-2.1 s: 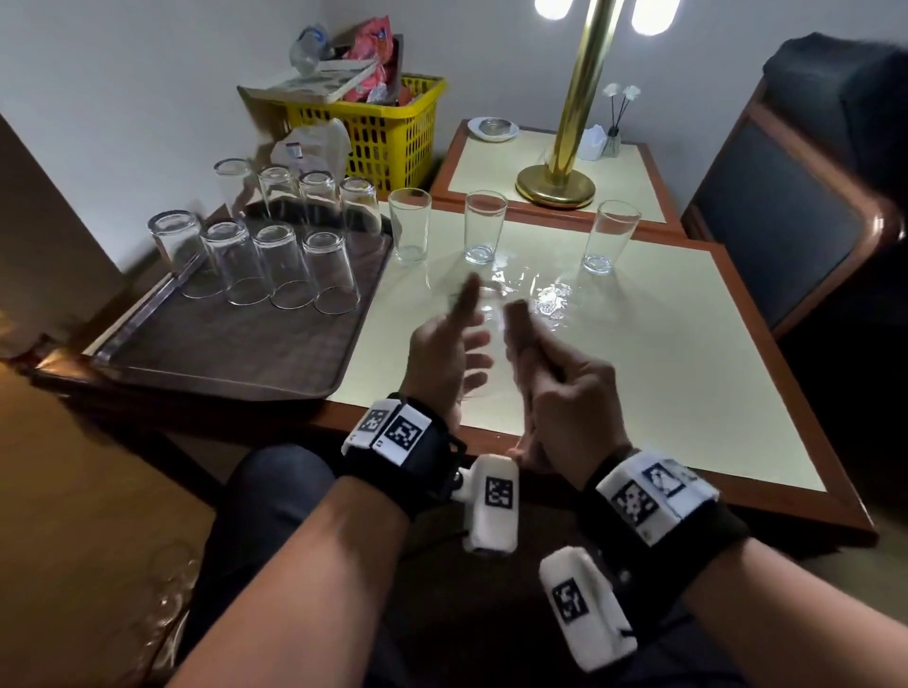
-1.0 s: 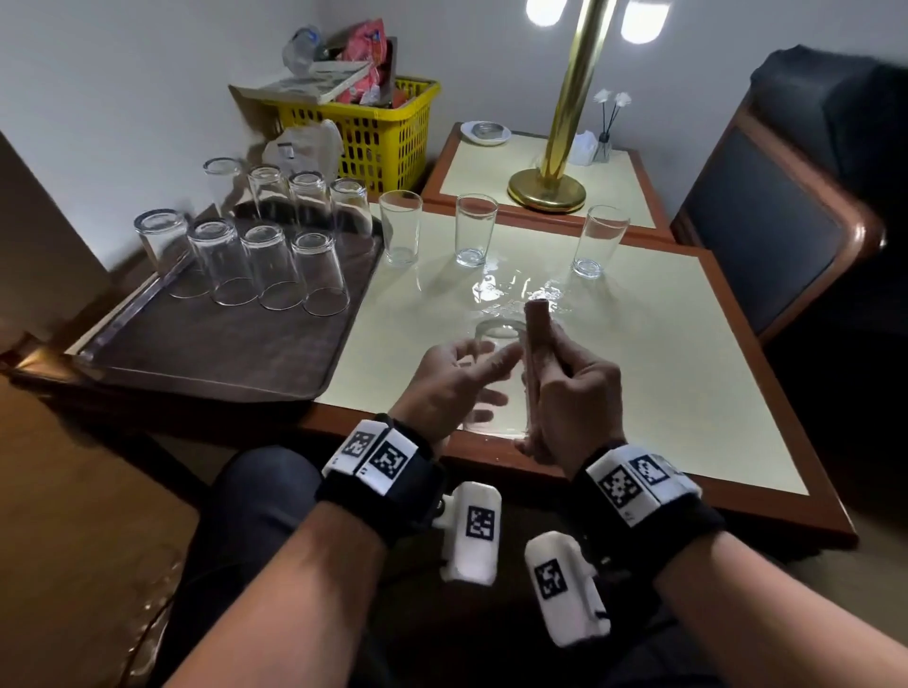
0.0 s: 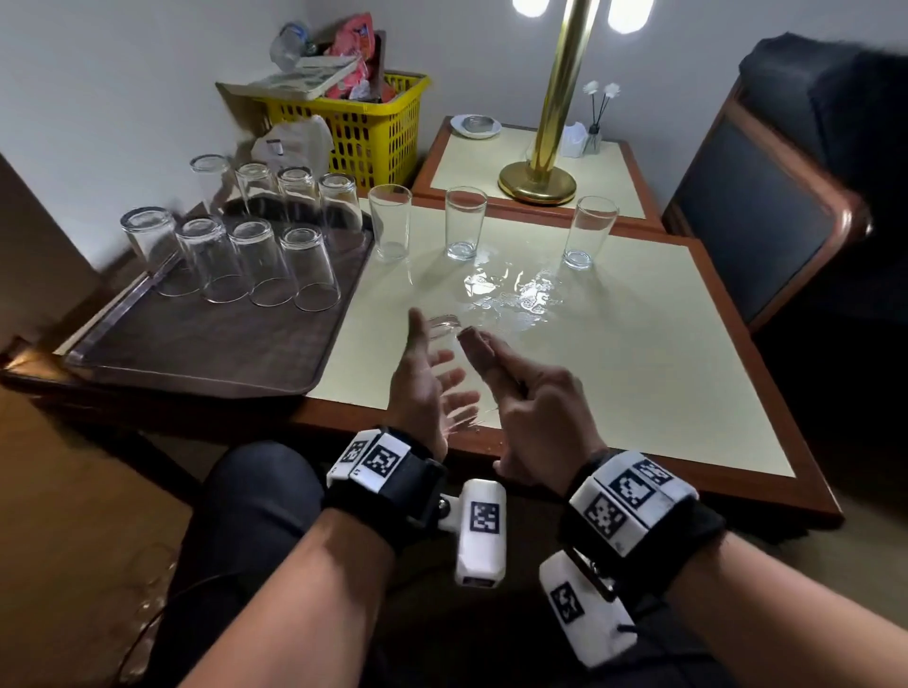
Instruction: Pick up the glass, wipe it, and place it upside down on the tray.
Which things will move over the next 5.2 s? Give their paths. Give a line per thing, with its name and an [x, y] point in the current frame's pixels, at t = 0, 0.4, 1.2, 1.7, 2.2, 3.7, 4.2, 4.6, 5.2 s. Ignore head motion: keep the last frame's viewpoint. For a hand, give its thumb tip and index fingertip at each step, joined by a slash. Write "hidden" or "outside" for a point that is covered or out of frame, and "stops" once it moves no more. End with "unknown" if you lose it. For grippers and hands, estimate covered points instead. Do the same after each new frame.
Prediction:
clear drinking glass: [454, 374] [500, 388] [470, 373] [478, 369] [501, 373] [508, 396] [477, 384] [482, 384] [486, 386]
small brown wiping cloth: [487, 365] [527, 350] [499, 360] [508, 357] [537, 340] [539, 350] [499, 356] [511, 347] [518, 353]
left hand: [438, 309]/[466, 355] [501, 342]/[503, 367] [454, 313]/[481, 360] [487, 317]/[482, 348] [509, 322]/[503, 341] [512, 354]/[507, 367] [462, 322]/[480, 361] [481, 333]/[474, 353] [497, 339]/[490, 363]
right hand: [482, 352]/[477, 321] [516, 323]/[507, 308] [499, 345]/[492, 322] [506, 338]/[497, 316] [527, 314]/[520, 296] [532, 331]/[530, 308] [495, 334]/[494, 309] [498, 323]/[494, 307] [509, 330]/[504, 313]

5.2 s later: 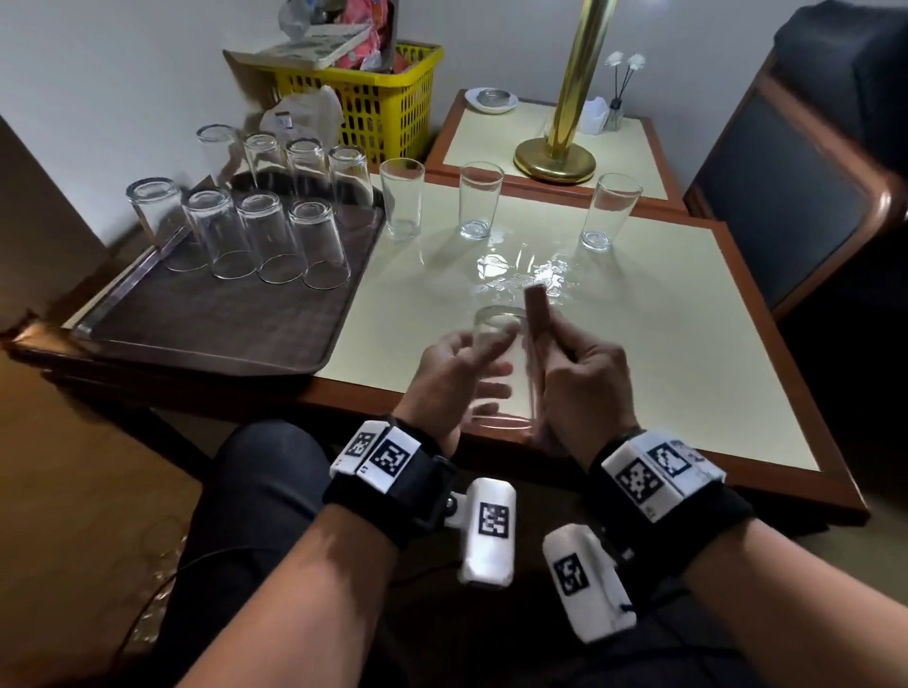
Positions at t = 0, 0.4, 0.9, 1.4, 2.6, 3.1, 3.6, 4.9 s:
clear drinking glass: [501, 369] [480, 355] [494, 360] [517, 365] [505, 382] [515, 375] [489, 359] [443, 351]
small brown wiping cloth: [536, 335] [512, 345] [525, 335] [549, 331] [514, 322] [526, 333] [509, 328] [523, 351]
left hand: [514, 319]/[506, 345] [473, 288]/[491, 330] [496, 298]/[490, 321] [514, 316]/[510, 335] [545, 379]/[496, 327] [550, 393]/[490, 320] [528, 372]/[464, 308] [422, 316]/[404, 337]
right hand: [528, 310]/[522, 293] [510, 329]/[506, 299] [524, 320]/[516, 291] [541, 306]/[533, 287] [529, 320]/[505, 304] [535, 327]/[509, 318] [518, 318]/[496, 312] [533, 342]/[523, 332]

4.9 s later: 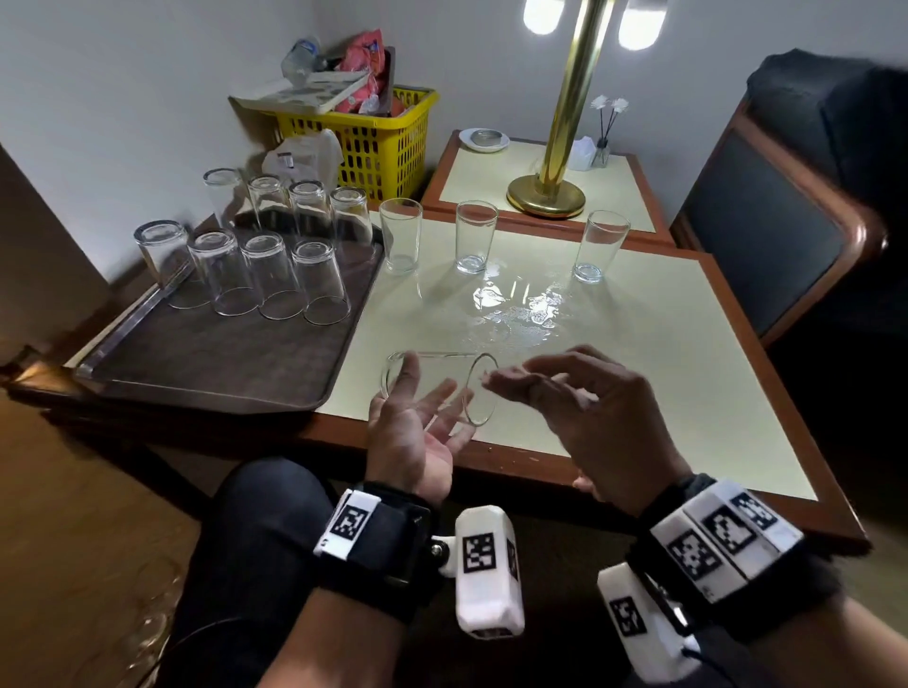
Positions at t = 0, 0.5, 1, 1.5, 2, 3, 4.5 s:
clear drinking glass: [443, 387] [476, 401] [487, 346] [500, 341] [466, 338] [481, 372] [463, 375]
small brown wiping cloth: [522, 389] [493, 405] [505, 369] [502, 348] [489, 349] [492, 368] [481, 370]
left hand: [422, 354]/[404, 372] [468, 360]/[452, 383] [495, 313]/[455, 309] [481, 301]/[453, 310] [476, 289]/[431, 290] [469, 318]/[443, 336] [463, 329]/[434, 344]
right hand: [531, 379]/[522, 369] [488, 456]/[432, 393] [476, 426]/[449, 334] [507, 410]/[446, 328] [509, 399]/[426, 340] [507, 417]/[436, 338] [482, 424]/[427, 338]

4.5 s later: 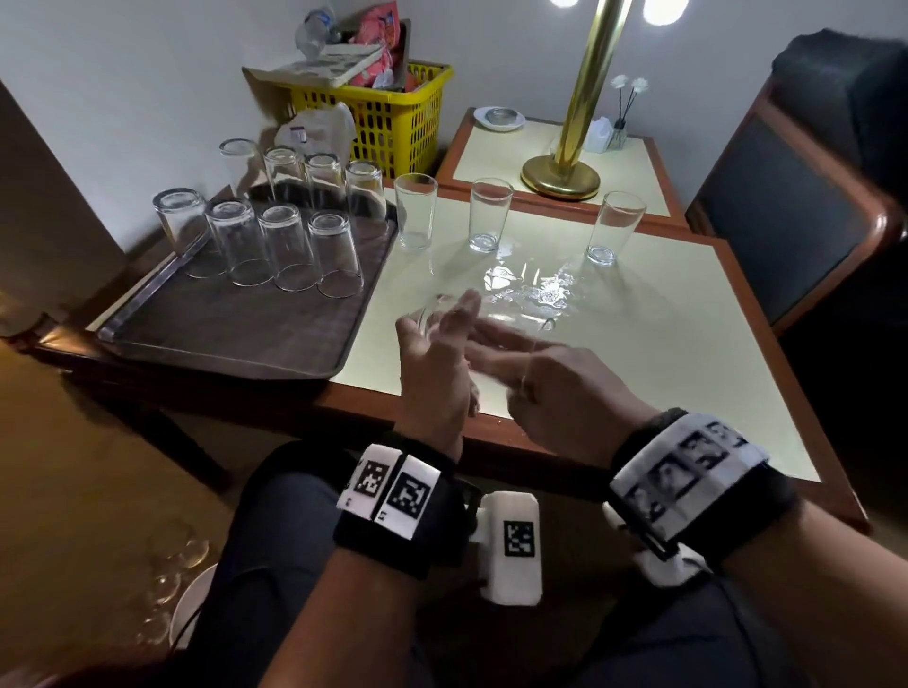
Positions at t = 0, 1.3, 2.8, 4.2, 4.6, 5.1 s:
clear drinking glass: [482, 338] [460, 341] [135, 289] stops
clear drinking glass: [614, 228] [614, 228] [614, 228] [619, 213] [566, 280] [497, 346]
small brown wiping cloth: [497, 339] [481, 368] [556, 380] [694, 372] [687, 379] [550, 314]
left hand: [480, 298]/[450, 313] [449, 292]/[440, 327] [408, 154]/[379, 162] [656, 209]/[607, 192] [594, 267]/[576, 274] [509, 289]/[508, 320]
right hand: [496, 392]/[445, 306] [474, 404]/[442, 346] [583, 402]/[550, 379] [698, 413]/[704, 370] [702, 392]/[688, 372] [553, 324]/[533, 289]

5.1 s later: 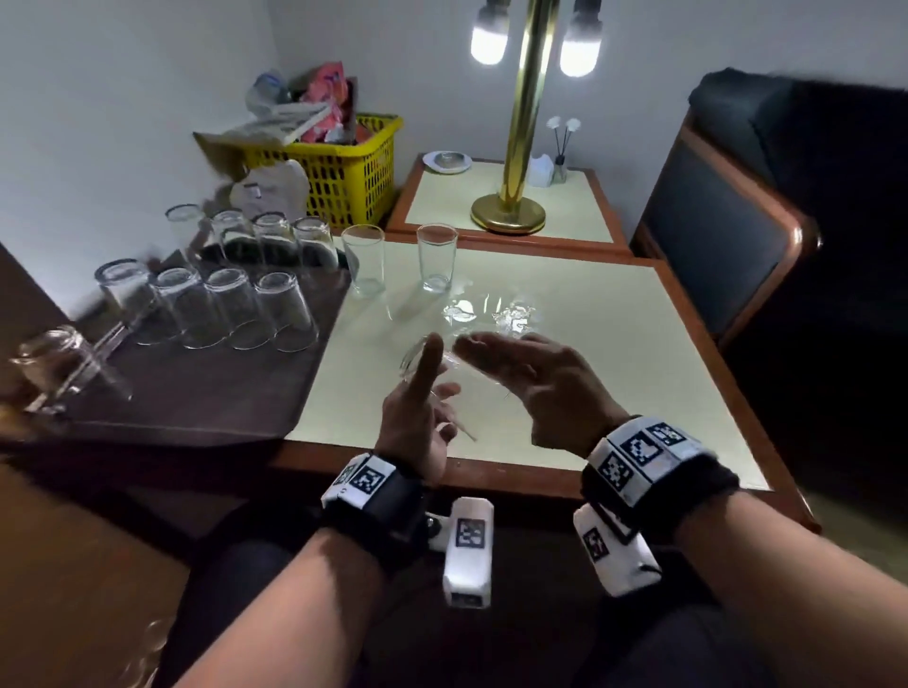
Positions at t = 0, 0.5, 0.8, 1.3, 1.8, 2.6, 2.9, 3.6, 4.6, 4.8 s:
clear drinking glass: [443, 393] [443, 385] [449, 380] [500, 403] [478, 403] [454, 396] [449, 415] [460, 413] [430, 424] [463, 424]
small brown wiping cloth: [490, 357] [480, 388] [491, 387] [526, 362] [507, 368] [486, 396] [476, 396] [490, 378] [453, 409] [488, 381]
left hand: [446, 338]/[455, 364] [442, 332]/[461, 362] [456, 334]/[467, 358] [497, 359]/[493, 383] [476, 352]/[488, 378] [435, 337]/[465, 375] [424, 356]/[455, 383] [441, 364]/[451, 389] [408, 375]/[442, 403] [454, 376]/[450, 390]
right hand: [494, 366]/[471, 334] [475, 375]/[466, 346] [490, 371]/[484, 340] [517, 341]/[506, 325] [502, 345]/[493, 327] [483, 378]/[479, 352] [474, 377]/[466, 354] [481, 367]/[473, 343] [459, 402]/[444, 373] [477, 366]/[462, 356]

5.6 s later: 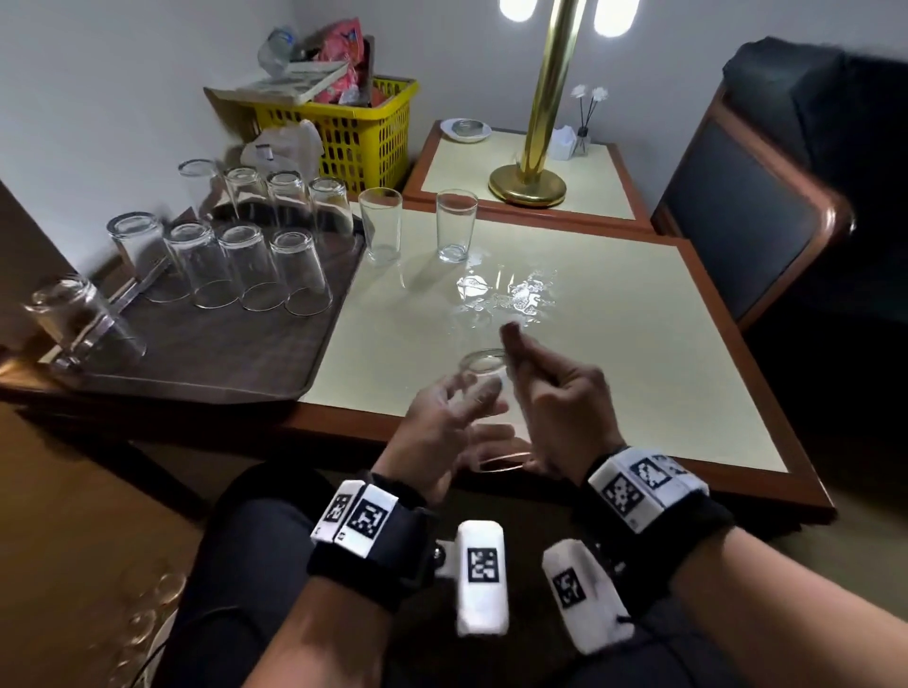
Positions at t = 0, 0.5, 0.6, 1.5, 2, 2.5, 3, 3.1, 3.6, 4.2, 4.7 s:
clear drinking glass: [495, 410] [444, 375] [481, 390] [470, 388] [435, 376] [452, 367] [472, 390] [444, 383] [482, 400] [471, 397] [454, 401]
small brown wiping cloth: [515, 359] [473, 367] [504, 341] [492, 343] [463, 368] [481, 361] [491, 340] [469, 360] [504, 351] [491, 345] [472, 376]
left hand: [495, 364]/[491, 371] [429, 321]/[449, 355] [485, 356]/[475, 365] [467, 340]/[465, 357] [402, 325]/[439, 355] [425, 314]/[451, 341] [466, 342]/[467, 366] [430, 322]/[445, 357] [472, 350]/[471, 377] [464, 345]/[464, 367] [433, 347]/[455, 368]
right hand: [506, 344]/[500, 324] [470, 348]/[460, 326] [496, 323]/[485, 310] [480, 323]/[476, 304] [460, 353]/[451, 327] [482, 347]/[464, 326] [482, 324]/[474, 305] [470, 346]/[459, 317] [491, 341]/[483, 317] [482, 334]/[474, 314] [460, 368]/[454, 339]

